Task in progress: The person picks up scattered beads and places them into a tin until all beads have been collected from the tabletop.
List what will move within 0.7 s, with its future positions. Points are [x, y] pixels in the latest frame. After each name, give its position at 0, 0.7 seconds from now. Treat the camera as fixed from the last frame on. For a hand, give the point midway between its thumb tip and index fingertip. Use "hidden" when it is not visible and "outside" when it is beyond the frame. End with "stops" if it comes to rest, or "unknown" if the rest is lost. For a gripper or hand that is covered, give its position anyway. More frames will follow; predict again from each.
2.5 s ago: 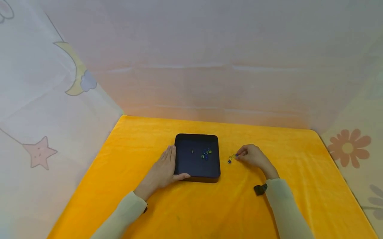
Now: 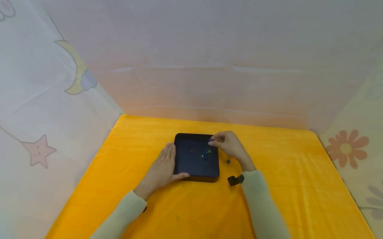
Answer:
blue glass bead: [211, 140] [201, 136]
right hand: [214, 143] [203, 139]

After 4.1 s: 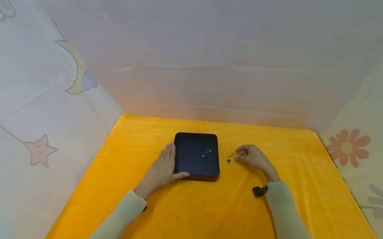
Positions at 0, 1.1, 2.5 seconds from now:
right hand: [240, 156] [237, 157] [232, 150]

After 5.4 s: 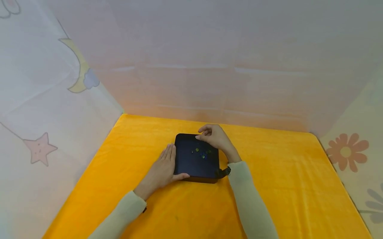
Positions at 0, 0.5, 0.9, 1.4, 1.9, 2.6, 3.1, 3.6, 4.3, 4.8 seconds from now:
dark blue glass bead: [229, 162] [229, 162] [229, 162] [229, 162] [229, 162] [229, 162] [229, 163] [229, 161] [228, 157] [223, 150]
right hand: [201, 134] [210, 138] [225, 148] [231, 162] [234, 166] [233, 166] [234, 167] [233, 165] [231, 159] [227, 153]

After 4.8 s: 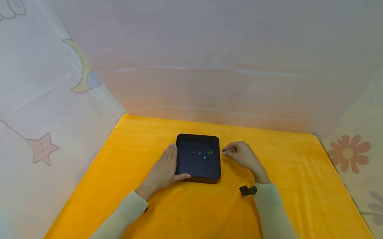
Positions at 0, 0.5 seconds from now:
dark blue glass bead: [224, 151] [216, 145]
right hand: [228, 153] [219, 147]

